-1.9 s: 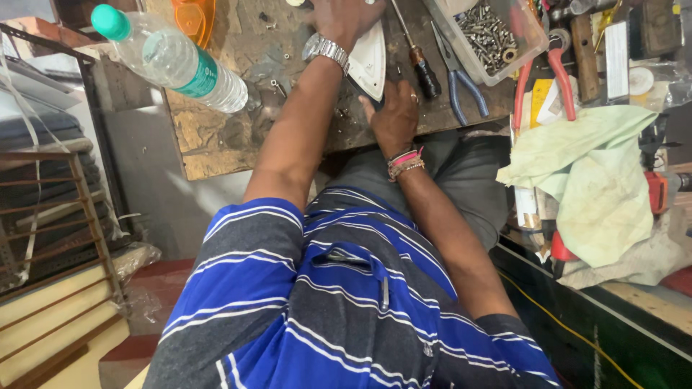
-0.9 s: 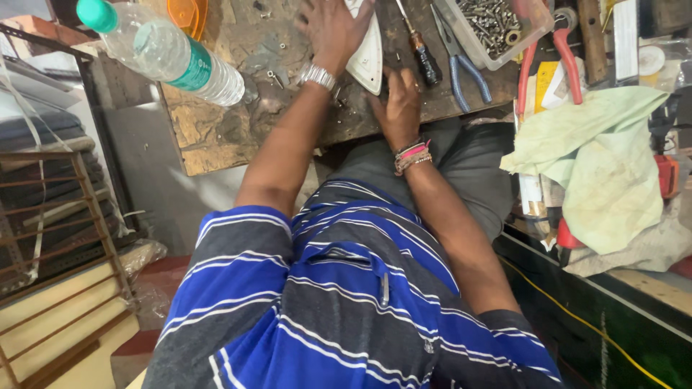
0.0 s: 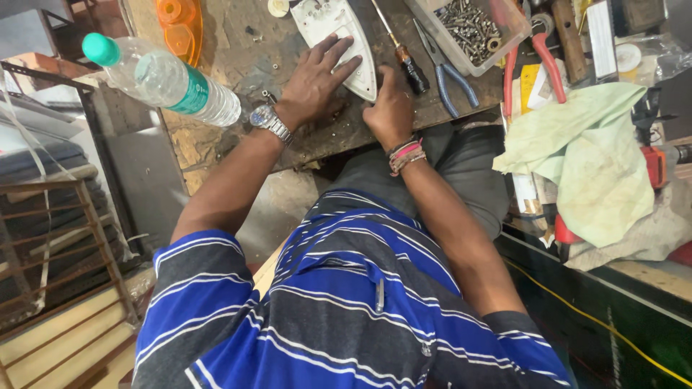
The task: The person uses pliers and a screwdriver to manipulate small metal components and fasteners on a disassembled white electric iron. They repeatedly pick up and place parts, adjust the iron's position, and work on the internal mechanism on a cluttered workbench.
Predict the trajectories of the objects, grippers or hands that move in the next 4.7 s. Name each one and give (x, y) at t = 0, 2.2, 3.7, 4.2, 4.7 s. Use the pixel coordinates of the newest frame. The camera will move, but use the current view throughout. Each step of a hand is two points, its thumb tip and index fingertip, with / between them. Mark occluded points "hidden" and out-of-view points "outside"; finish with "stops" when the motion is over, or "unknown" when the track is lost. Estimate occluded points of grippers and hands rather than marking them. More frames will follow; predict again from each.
white electric iron body: (342, 41) (346, 45) (328, 20) stops
left hand: (340, 103)/(360, 58) (340, 26)/(320, 6) (326, 42)/(301, 23) (320, 38)/(294, 22) (325, 43)/(310, 23)
right hand: (365, 99)/(381, 62) (382, 92)/(388, 72) (352, 7)/outside unknown

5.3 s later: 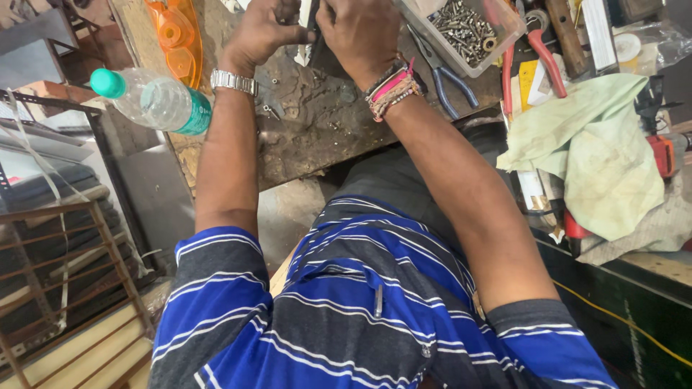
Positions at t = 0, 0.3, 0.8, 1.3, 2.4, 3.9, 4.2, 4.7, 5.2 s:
white electric iron body: (309, 24) (307, 26) (307, 23) (313, 22) (327, 25) (344, 66) stops
left hand: (317, 40)/(305, 16) (299, 14)/outside (312, 38)/(307, 10) (317, 45)/(290, 23) (325, 51)/outside (357, 113)/(388, 80) (356, 114)/(387, 80) (357, 113)/(388, 79) (365, 108)/(391, 79)
right hand: (320, 4)/(329, 7) (330, 0)/(343, 9) outside/(337, 8) (327, 4)/(336, 12) (342, 13)/outside (389, 117)/(394, 97) (389, 116)/(396, 96) (390, 116)/(397, 97) (381, 112)/(398, 85)

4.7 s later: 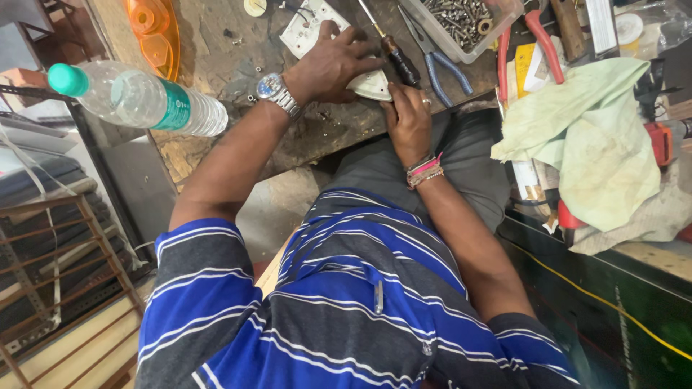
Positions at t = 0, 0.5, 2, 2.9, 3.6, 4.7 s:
left hand: (350, 101)/(381, 64) (358, 95)/(384, 64) (333, 8)/outside (364, 53)/outside (373, 61)/(305, 8) (366, 48)/(323, 1)
right hand: (383, 103)/(390, 84) (375, 99)/(391, 70) (344, 112)/(357, 86) (357, 21)/(346, 6) (347, 2)/outside (347, 39)/(341, 16)

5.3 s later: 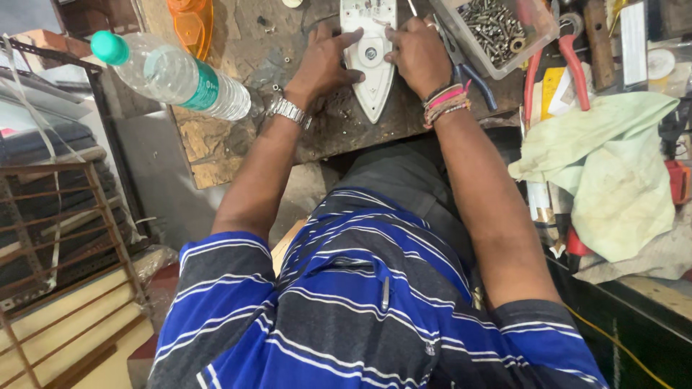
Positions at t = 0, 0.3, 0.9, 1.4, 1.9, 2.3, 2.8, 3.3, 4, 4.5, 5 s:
white electric iron body: (370, 54) (374, 54) (378, 56) (378, 55) (376, 56) (379, 55) (375, 52) (372, 52) (367, 53) (372, 67) (373, 68)
left hand: (366, 77)/(366, 22) (371, 76)/(369, 19) (368, 79)/(367, 25) (371, 96)/(380, 29) (371, 99)/(375, 30) (375, 97)/(375, 27) (376, 95)/(372, 24) (374, 96)/(367, 26) (368, 102)/(368, 34) (378, 112)/(360, 44) (375, 111)/(362, 47)
right hand: (381, 55)/(380, 26) (384, 59)/(385, 21) (388, 116)/(388, 98) (386, 107)/(390, 103) (376, 123)/(399, 99) (380, 114)/(400, 97) (385, 111)/(392, 91) (382, 101)/(387, 100) (369, 100)/(382, 52) (378, 105)/(386, 64) (374, 100)/(382, 60)

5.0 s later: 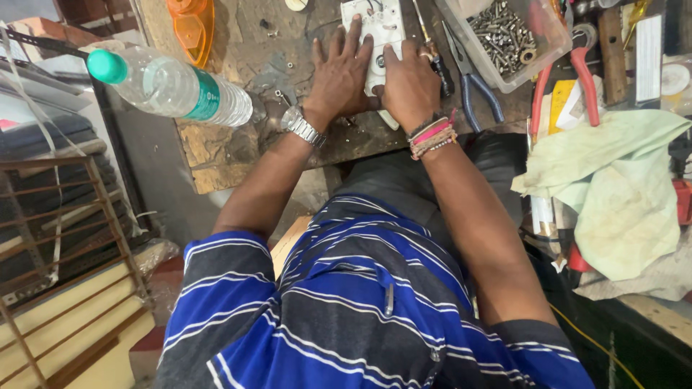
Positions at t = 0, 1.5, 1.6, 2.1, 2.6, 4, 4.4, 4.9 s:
white electric iron body: (378, 57) (381, 55) (380, 58) (377, 51) stops
left hand: (379, 102)/(368, 35) (352, 54)/(346, 45) (355, 91)/(348, 79) (345, 71)/(341, 64) (351, 5)/(353, 4) outside (341, 16)/(335, 7) unknown
right hand: (378, 91)/(388, 49) (382, 79)/(393, 40) (381, 81)/(393, 41) (376, 81)/(387, 36) (372, 80)/(384, 36) stops

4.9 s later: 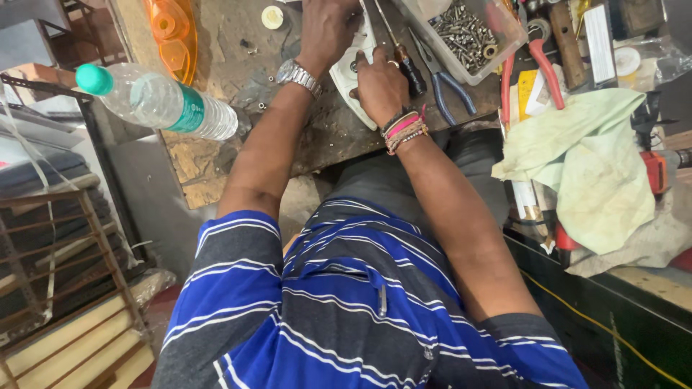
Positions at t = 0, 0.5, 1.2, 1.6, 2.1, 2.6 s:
dark-handled screwdriver: (401, 55) (401, 55) (401, 55) (401, 56) (435, 18) (361, 7)
right hand: (350, 91)/(358, 50) (352, 92)/(358, 61) (361, 98)/(366, 59) (410, 92)/(408, 55) (432, 13)/(453, 1) outside

